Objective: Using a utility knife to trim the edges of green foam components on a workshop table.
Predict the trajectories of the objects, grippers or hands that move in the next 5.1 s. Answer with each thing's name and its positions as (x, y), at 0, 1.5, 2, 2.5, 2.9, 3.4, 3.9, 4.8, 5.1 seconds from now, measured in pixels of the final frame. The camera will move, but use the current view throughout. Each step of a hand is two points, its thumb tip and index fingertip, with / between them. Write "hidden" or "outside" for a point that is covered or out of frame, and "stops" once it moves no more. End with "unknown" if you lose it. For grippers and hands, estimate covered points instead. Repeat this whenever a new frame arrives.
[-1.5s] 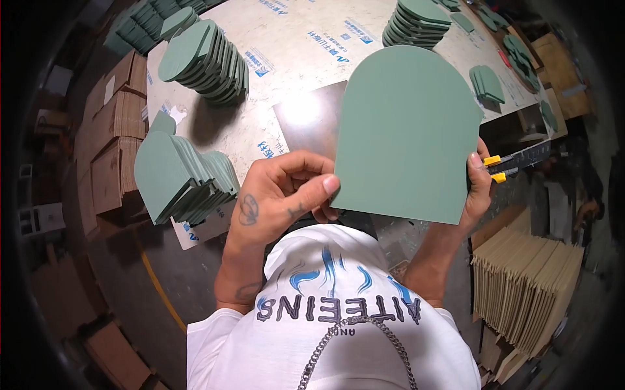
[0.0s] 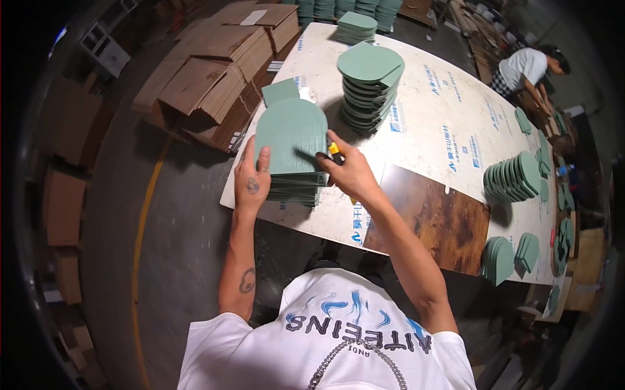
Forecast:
yellow and black utility knife: (336, 154) (460, 321) (473, 309) (468, 302) (473, 294) (477, 286) (405, 274) (419, 271) (417, 278)
green arch-shaped foam piece: (528, 172) (522, 160) (508, 184) (519, 158) (527, 172) (527, 172) (527, 172) hidden hidden
green arch-shaped foam piece: (503, 259) (503, 259) (503, 259) (503, 259) (503, 259) (502, 259) (439, 257) (438, 243) (436, 242)
left hand: (267, 147)/(255, 136) (504, 133)/(502, 137) (487, 155)/(484, 156) (506, 134)/(503, 138) (507, 170)/(500, 171) (472, 226)/(467, 229) (440, 235)/(438, 233) (443, 231)/(449, 220) (445, 231)/(451, 219)
right hand: (317, 156)/(328, 131) (470, 310)/(467, 310) (482, 300)/(479, 300) (478, 292)/(474, 290) (482, 281)/(476, 283) (486, 276)/(484, 275) (410, 261)/(410, 261) (408, 279)/(423, 275) (406, 283)/(418, 282)

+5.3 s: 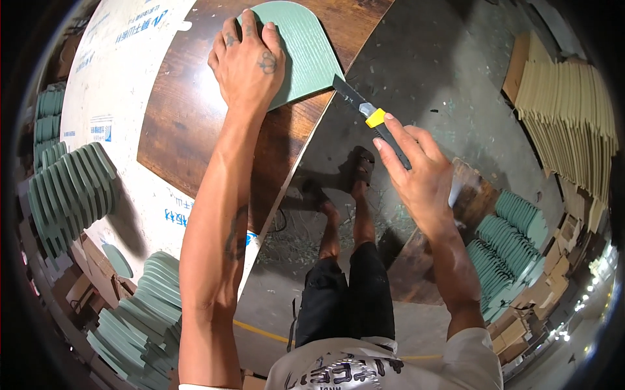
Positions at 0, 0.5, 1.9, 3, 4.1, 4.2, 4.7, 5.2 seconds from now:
yellow and black utility knife: (376, 119) (365, 103) (341, 45) (338, 28) (330, 19) (322, 10) (352, 31) (321, 9)
green arch-shaped foam piece: (296, 54) (291, 56) (299, 62) (290, 68) (286, 63) (287, 60) (284, 59) (282, 59)
left hand: (271, 28)/(250, 10) (265, 31)/(253, 15) (269, 39)/(252, 21) (258, 38)/(237, 38) (248, 44)/(230, 40) (252, 45)/(232, 38) (245, 31)/(210, 50) (236, 34)/(216, 34)
right hand: (379, 144)/(387, 120) (371, 130)/(377, 103) (353, 65)/(353, 41) (351, 47)/(351, 25) (348, 31)/(340, 12) (341, 20)/(331, 4) (369, 46)/(361, 25) (342, 18)/outside

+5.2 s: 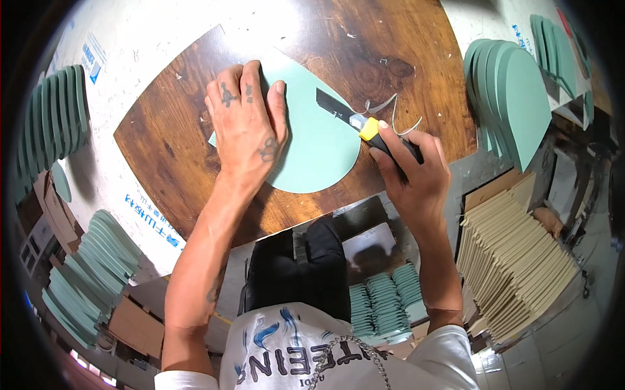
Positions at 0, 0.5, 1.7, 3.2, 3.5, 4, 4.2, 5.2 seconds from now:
yellow and black utility knife: (369, 130) (393, 155) (394, 208) (381, 214) (385, 201) (388, 180) (390, 162) (389, 116)
green arch-shaped foam piece: (298, 132) (296, 125) (354, 178) (335, 157) (337, 159) (341, 161) (342, 160) (335, 152)
left hand: (275, 84)/(256, 63) (284, 79)/(283, 45) (361, 153)/(350, 95) (345, 125)/(333, 85) (339, 118)/(331, 88) (329, 118)/(332, 92) (330, 120)/(332, 93) (322, 106)/(335, 84)
right hand: (376, 153)/(380, 127) (382, 180)/(404, 149) (373, 219)/(388, 199) (375, 234)/(399, 215) (383, 223)/(401, 202) (385, 204)/(405, 180) (386, 187)/(407, 164) (386, 141)/(407, 122)

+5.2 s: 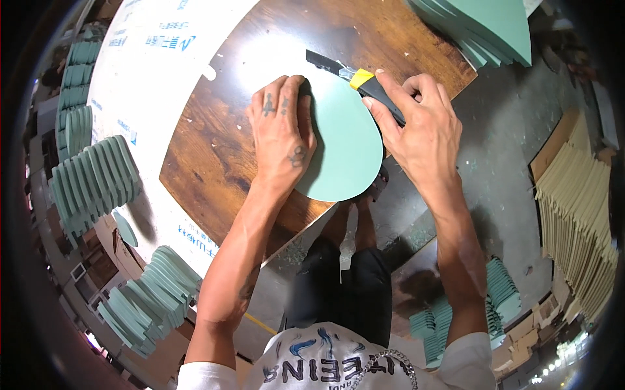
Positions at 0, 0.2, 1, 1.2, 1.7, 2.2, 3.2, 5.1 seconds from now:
yellow and black utility knife: (361, 79) (353, 69) (387, 199) (418, 176) (449, 159) (387, 169) (387, 130) (389, 152)
green arch-shaped foam piece: (332, 135) (331, 127) (338, 160) (341, 155) (315, 141) (325, 86) (332, 91) (319, 118)
left hand: (302, 99)/(300, 75) (298, 94)/(296, 70) (345, 113)/(362, 81) (318, 118)/(319, 78) (297, 192)/(277, 137) (311, 74)/(280, 54) (311, 63)/(291, 41) (312, 76)/(293, 60)
right hand: (372, 104)/(382, 77) (365, 92)/(375, 67) (358, 198)/(354, 198) (382, 177)/(380, 177) (437, 165)/(409, 147) (384, 203)/(407, 177) (391, 160)/(404, 137) (390, 178)/(405, 152)

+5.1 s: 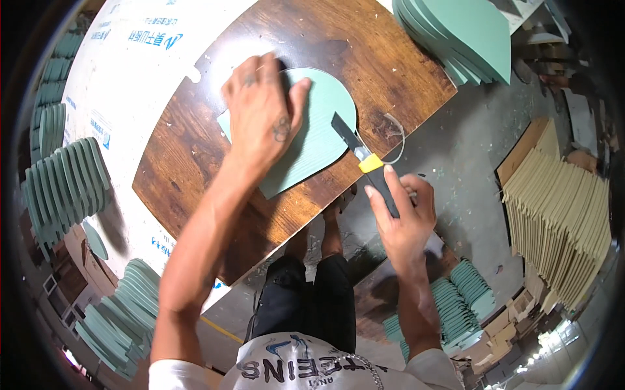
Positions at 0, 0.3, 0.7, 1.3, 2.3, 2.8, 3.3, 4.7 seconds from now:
yellow and black utility knife: (370, 164) (377, 150) (368, 111) (372, 170) (364, 124) (366, 134) (336, 62) (406, 226)
green arch-shaped foam piece: (301, 129) (302, 131) (300, 131) (304, 134) (291, 120) (297, 119) (299, 121) (337, 165)
left hand: (297, 86)/(279, 68) (282, 91)/(262, 81) (283, 96)/(265, 85) (287, 90)/(239, 86) (284, 68)/(271, 56) (268, 80)/(256, 74) (273, 82)/(261, 73) (346, 172)/(325, 130)
right hand: (370, 188)/(387, 163) (382, 177)/(394, 153) (379, 134)/(384, 108) (378, 198)/(389, 175) (378, 149)/(378, 117) (376, 159)/(381, 131) (349, 84)/(354, 58) (411, 218)/(418, 198)

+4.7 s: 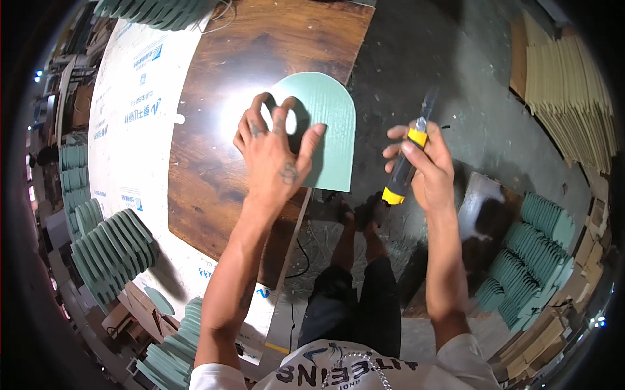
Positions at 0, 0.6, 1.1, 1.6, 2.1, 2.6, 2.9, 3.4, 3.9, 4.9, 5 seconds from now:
yellow and black utility knife: (410, 151) (421, 98) (406, 129) (390, 160) (374, 190) (418, 123) (400, 138) (371, 164) (344, 187) (347, 121) (345, 120)
green arch-shaped foam piece: (314, 129) (317, 133) (318, 133) (324, 130) (296, 137) (313, 146) (309, 150) (308, 151) (304, 158) (306, 166) (305, 167)
left hand: (323, 130)/(290, 107) (308, 101)/(300, 73) (303, 99)/(299, 75) (305, 97)/(293, 69) (282, 114)/(243, 102) (301, 104)/(293, 79) (289, 112)/(296, 80) (281, 118)/(285, 84) (304, 106)/(285, 97) (307, 115)/(294, 105) (306, 116)/(294, 106)
right hand: (408, 139)/(407, 119) (348, 82)/(326, 70) (373, 158)/(354, 137) (365, 215)/(362, 192) (373, 178)/(378, 155) (355, 104)/(326, 95) (365, 172)/(337, 167) (364, 175)/(341, 158) (349, 205)/(346, 181) (356, 137)/(350, 115) (355, 139)/(348, 116)

